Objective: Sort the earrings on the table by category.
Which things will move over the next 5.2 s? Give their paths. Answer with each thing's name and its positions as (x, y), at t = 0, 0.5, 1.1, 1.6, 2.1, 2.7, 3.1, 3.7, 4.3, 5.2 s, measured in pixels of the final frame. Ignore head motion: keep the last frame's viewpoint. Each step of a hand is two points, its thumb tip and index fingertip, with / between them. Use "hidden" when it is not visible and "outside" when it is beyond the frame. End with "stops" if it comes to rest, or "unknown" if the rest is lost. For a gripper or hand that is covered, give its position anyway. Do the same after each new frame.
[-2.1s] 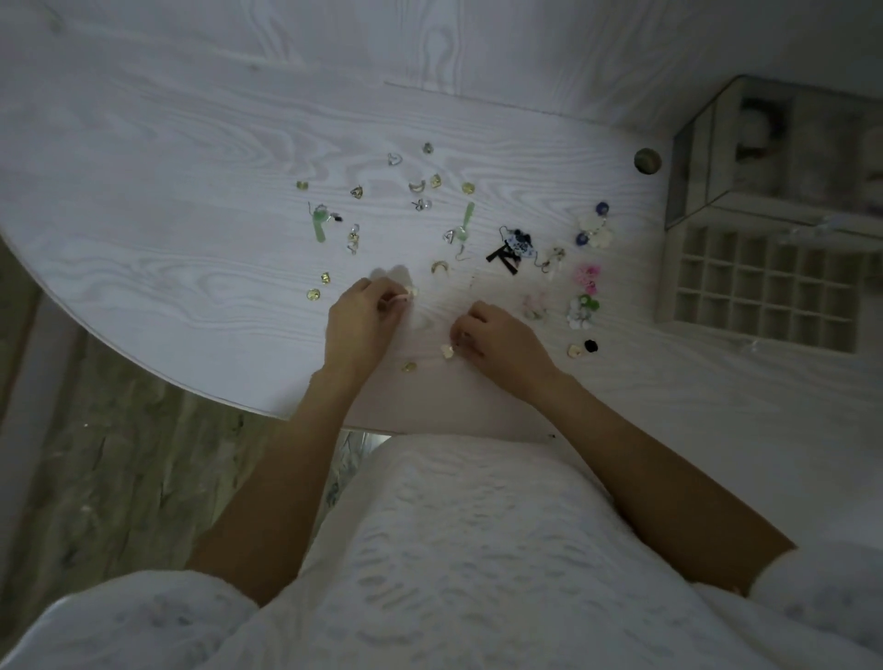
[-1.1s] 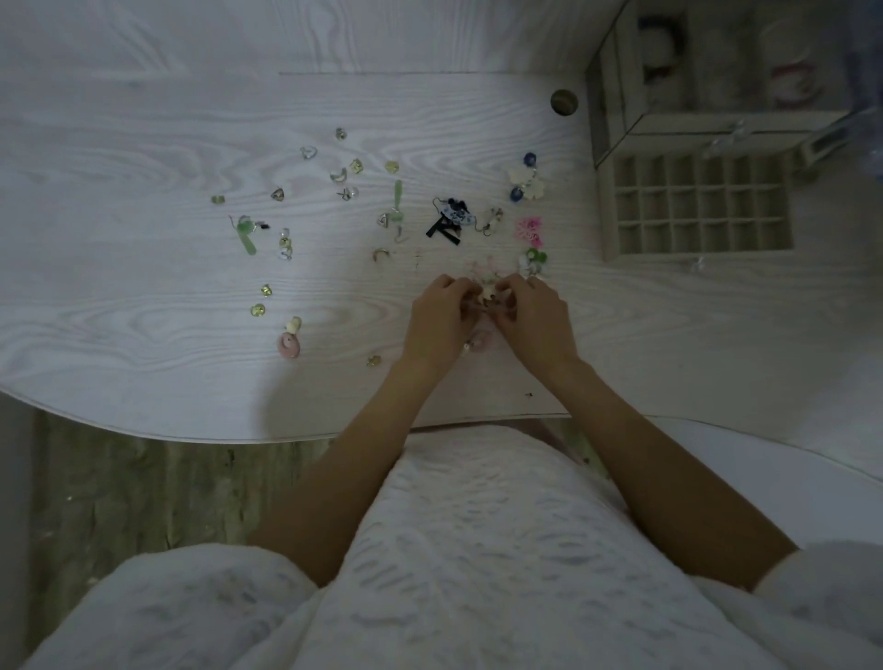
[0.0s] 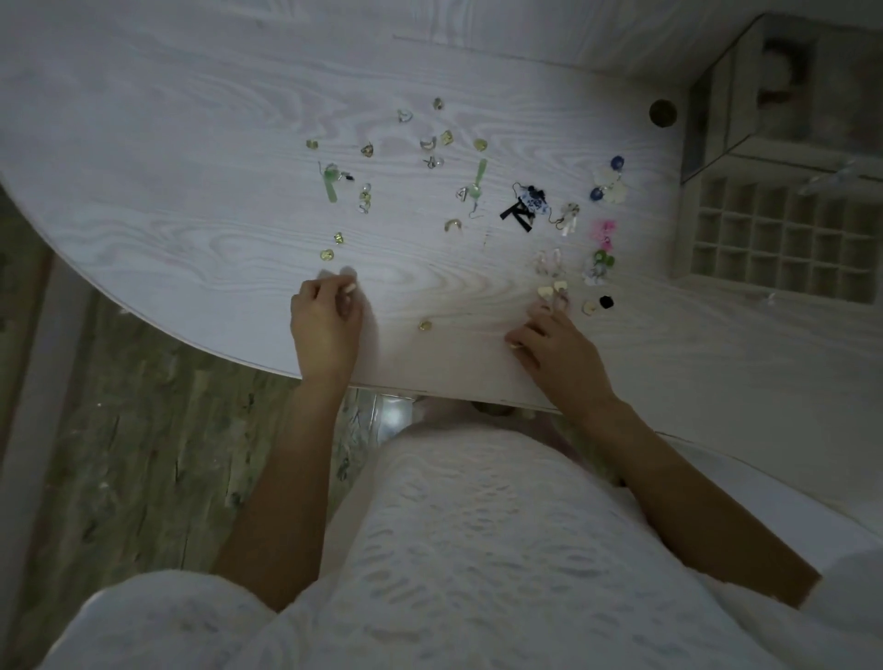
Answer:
pink oval earring with cream top: (346, 289) (468, 355) (529, 343) (537, 352) stops
pink oval earring with cream top: (515, 343) (562, 346) (574, 351) (556, 354) stops
green dangle earring: (330, 181) (330, 181) (330, 181) (330, 181) (330, 181) (315, 191) (377, 253) (453, 265) (497, 257) (494, 263)
green dangle earring: (477, 182) (477, 182) (477, 182) (477, 182) (477, 182) (480, 191) (485, 258) (479, 270) (505, 260) (504, 264)
left hand: (353, 296)/(348, 286) (481, 357)/(478, 336) (534, 355)/(529, 327) (512, 343)/(514, 323) (338, 271)/(316, 247) (311, 196)/(310, 190) (367, 255)/(366, 249) (451, 286)/(453, 253) (491, 274)/(492, 244) (437, 148)/(436, 128)
right hand: (517, 348)/(516, 344) (554, 347)/(564, 342) (568, 357)/(575, 333) (561, 352)/(558, 324) (470, 246)/(456, 226) (498, 194)/(492, 195) (499, 259)/(495, 254) (494, 285)/(482, 261) (514, 261)/(511, 250) (489, 152)/(477, 136)

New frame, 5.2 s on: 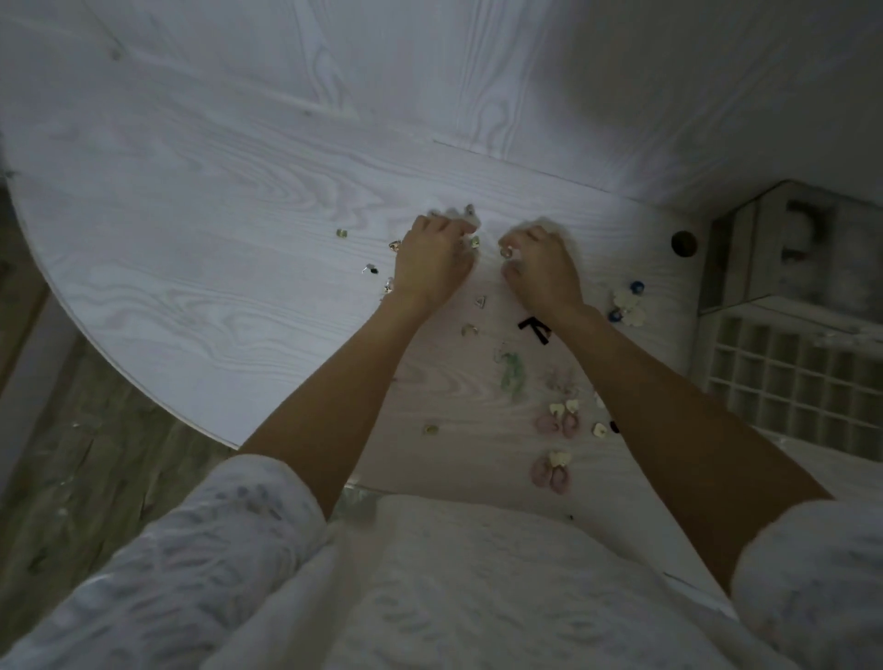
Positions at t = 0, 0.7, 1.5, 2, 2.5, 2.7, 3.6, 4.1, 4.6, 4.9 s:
half-hoop earring: (455, 258) (455, 258) (471, 290) (559, 260) (572, 274) stops
half-hoop earring: (469, 329) (469, 329) (512, 297) (591, 265) (580, 275) stops
silver open heart earring: (435, 216) (435, 216) (435, 216) (435, 216) (435, 216) (435, 216) (434, 255) (443, 323) (464, 376) (482, 377)
silver open heart earring: (389, 285) (389, 285) (389, 285) (389, 285) (389, 285) (389, 285) (389, 285) (384, 297) (438, 358) (461, 371)
left hand: (464, 253)/(465, 233) (408, 292)/(411, 259) (463, 295)/(467, 289) (550, 260)/(553, 254) (564, 275)/(569, 260) (543, 276)/(560, 257) (404, 311)/(396, 271) (383, 300)/(369, 294) (434, 366)/(426, 355) (459, 372)/(458, 366)
right hand: (515, 263)/(504, 245) (486, 300)/(480, 291) (515, 294)/(511, 292) (598, 251)/(597, 258) (594, 275)/(583, 259) (589, 268)/(583, 255) (444, 253)/(439, 259) (447, 320)/(451, 326) (474, 384)/(473, 384) (487, 385)/(491, 382)

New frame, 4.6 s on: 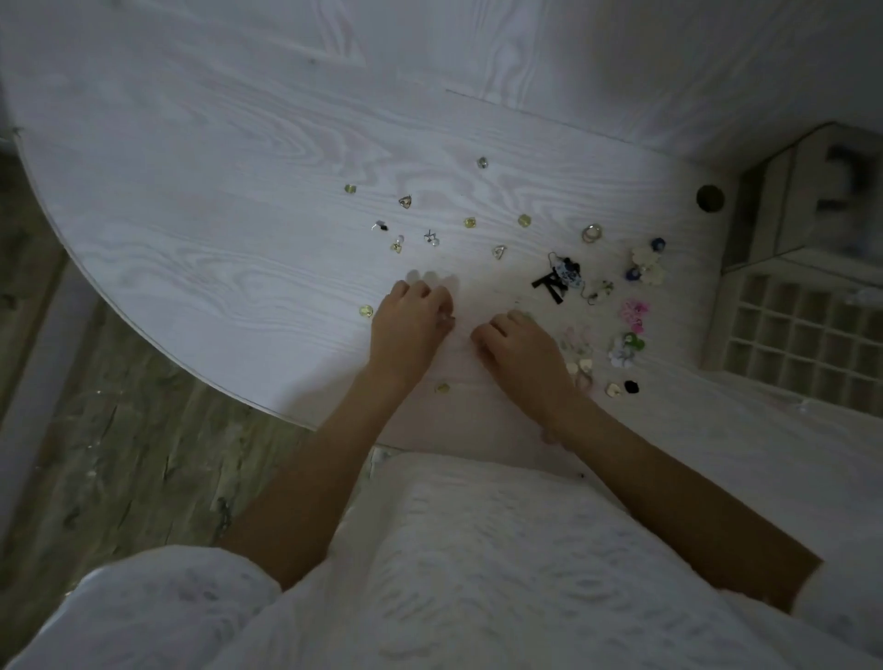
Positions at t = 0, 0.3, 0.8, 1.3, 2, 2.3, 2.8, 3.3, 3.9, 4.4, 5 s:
silver open heart earring: (476, 337) (495, 338) (521, 393) (512, 394) (517, 385) stops
silver open heart earring: (450, 318) (473, 331) (488, 381) (505, 394) hidden hidden hidden hidden hidden hidden (512, 382)
black and gold stud earring: (381, 225) (381, 225) (381, 225) (381, 225) (381, 225) (381, 225) (381, 225) (381, 225) (381, 225) (377, 230) (475, 392)
black and gold stud earring: (443, 387) (443, 387) (443, 387) (443, 387) (443, 387) (439, 379) (453, 337) (451, 330) (446, 320) (447, 309) (509, 406)
left hand: (446, 327)/(438, 315) (471, 333)/(470, 326) (479, 384)/(479, 377) (502, 391)/(499, 387) (383, 351)/(388, 342) (388, 353)/(382, 336) (399, 336)/(397, 330) (364, 325)/(360, 306) (366, 314)/(369, 303) (371, 238)/(375, 231) (466, 395)/(472, 389)
right hand: (486, 345)/(485, 344) (499, 346)/(504, 342) (523, 407)/(521, 398) (510, 402)/(513, 383) (492, 387)/(488, 372) (439, 390)/(439, 381) (461, 340)/(452, 339) (447, 336)/(450, 322) (446, 317)/(445, 312) (451, 309)/(450, 311) (507, 408)/(511, 404)

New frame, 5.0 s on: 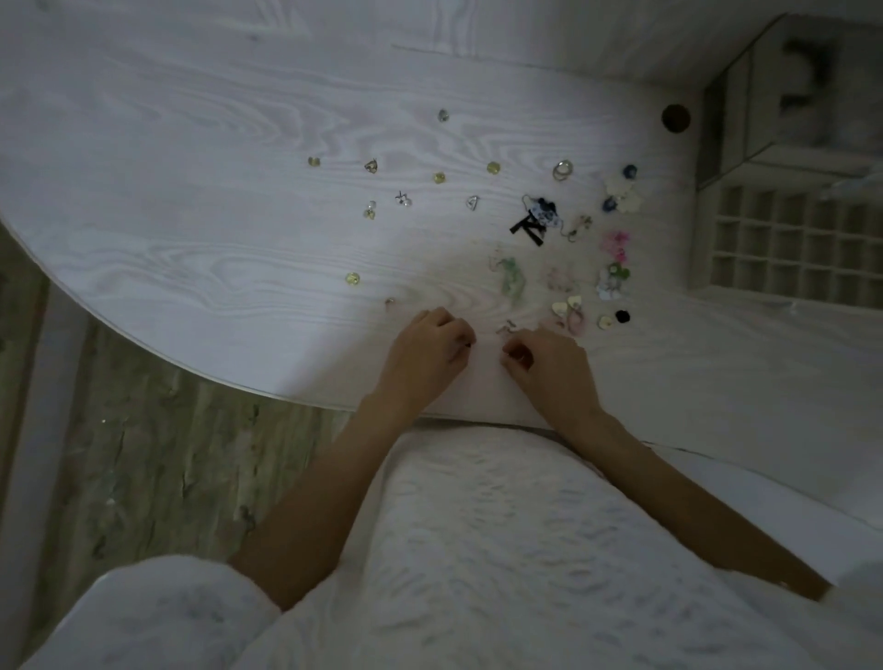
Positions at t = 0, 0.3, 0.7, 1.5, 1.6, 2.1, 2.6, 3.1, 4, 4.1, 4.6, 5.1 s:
black and gold stud earring: (469, 345) (495, 356) (505, 362) stops
small pearl flower earring: (370, 211) (370, 211) (370, 211) (370, 211) (371, 204) (369, 222) (405, 242) (462, 259) stops
small pearl flower earring: (403, 198) (403, 198) (403, 198) (403, 198) (403, 198) (398, 205) (468, 258) stops
left hand: (461, 349)/(466, 342) (482, 360)/(494, 345) (494, 364)/(500, 339) (373, 207)/(365, 190) (374, 211)/(372, 193) (363, 225)/(369, 213) (405, 248)/(402, 237) (452, 264)/(458, 237) (384, 299)/(384, 291) (384, 295)/(382, 286) (396, 278)/(395, 275) (350, 280)/(336, 256)
right hand: (503, 355)/(507, 351) (515, 362)/(525, 355) (515, 368)/(516, 349) (476, 178)/(459, 167) (457, 184)/(441, 167) (407, 206)/(403, 201) (476, 259)/(465, 254) (472, 268)/(464, 243) (469, 210)/(467, 208) (467, 206)/(464, 201) (453, 138)/(446, 126) (445, 162)/(431, 152)

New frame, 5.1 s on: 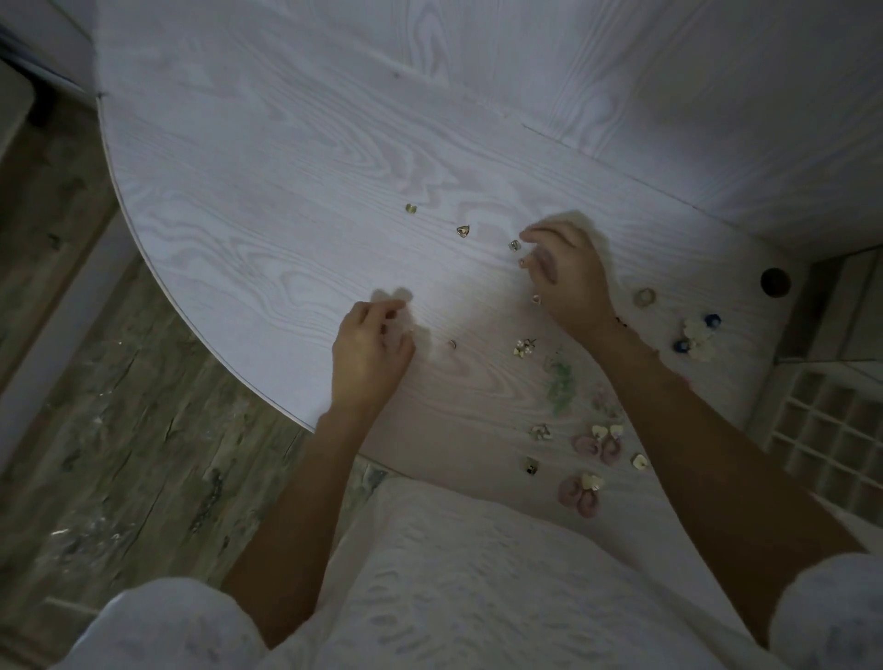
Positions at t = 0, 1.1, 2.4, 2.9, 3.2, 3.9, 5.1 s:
round gold earring: hidden (442, 299) (592, 271) stops
round gold earring: hidden (551, 280) (613, 271) (606, 271) stops
left hand: (406, 333)/(400, 306) (427, 313)/(433, 294) (580, 268)/(589, 261) (577, 270)/(581, 260) (584, 269)/(587, 265) (442, 329)/(441, 305) (462, 232)/(463, 225)
right hand: (536, 253)/(525, 238) (561, 279)/(542, 274) (631, 267)/(615, 255) (610, 273)/(602, 258) (612, 278)/(605, 253) (572, 310)/(567, 290) (555, 299)/(546, 297)

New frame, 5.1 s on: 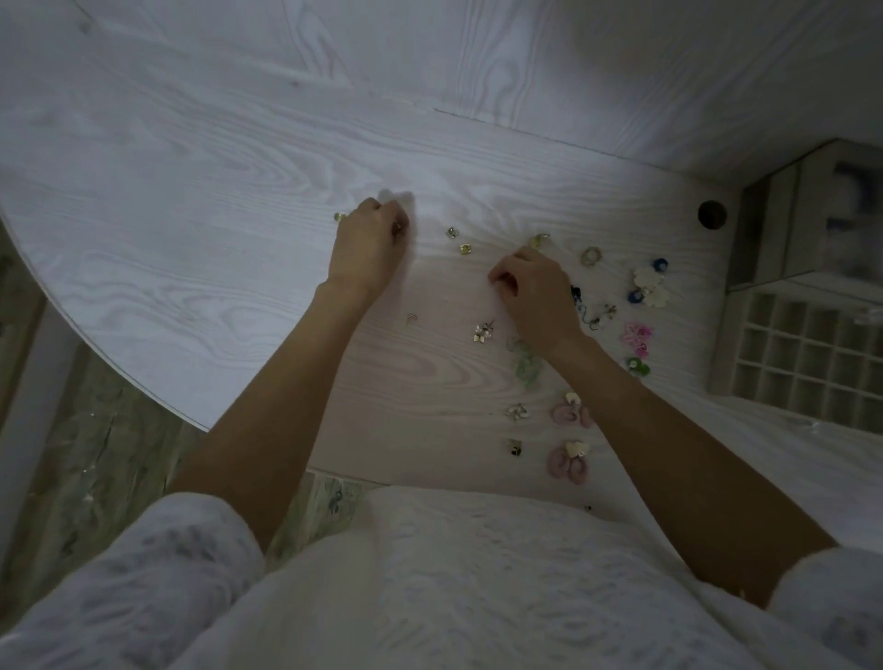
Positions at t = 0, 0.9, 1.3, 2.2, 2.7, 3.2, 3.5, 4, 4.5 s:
small heart stud earring: (399, 228) (505, 280) (515, 287) hidden hidden hidden hidden hidden hidden
small heart stud earring: (494, 280) (521, 282) (525, 289) hidden hidden hidden hidden hidden hidden
small metal stud earring: (453, 232) (453, 232) (453, 232) (453, 232) (453, 232) (453, 232) (453, 232) (466, 272) (478, 258)
small gold stud earring: (465, 249) (465, 249) (465, 249) (471, 277) (478, 282) (477, 274) (475, 275) (502, 276) (509, 257)
small gold stud earring: (338, 217) (338, 217) (338, 217) (425, 259) (424, 269) (410, 265) (410, 266) hidden hidden
left hand: (397, 230)/(397, 223) (501, 272)/(508, 265) (505, 289)/(516, 262) (417, 268)/(429, 253) (420, 274)/(426, 266) (414, 268)/(419, 258) (410, 268)/(414, 250) (452, 275)/(462, 263) (467, 261)/(470, 258)
right hand: (503, 278)/(494, 278) (533, 280)/(523, 261) (536, 283)/(530, 255) (480, 275)/(463, 253) (484, 280)/(479, 274) (479, 267)/(481, 269) (482, 277)/(478, 264) (503, 278)/(507, 269) (513, 254)/(511, 252)

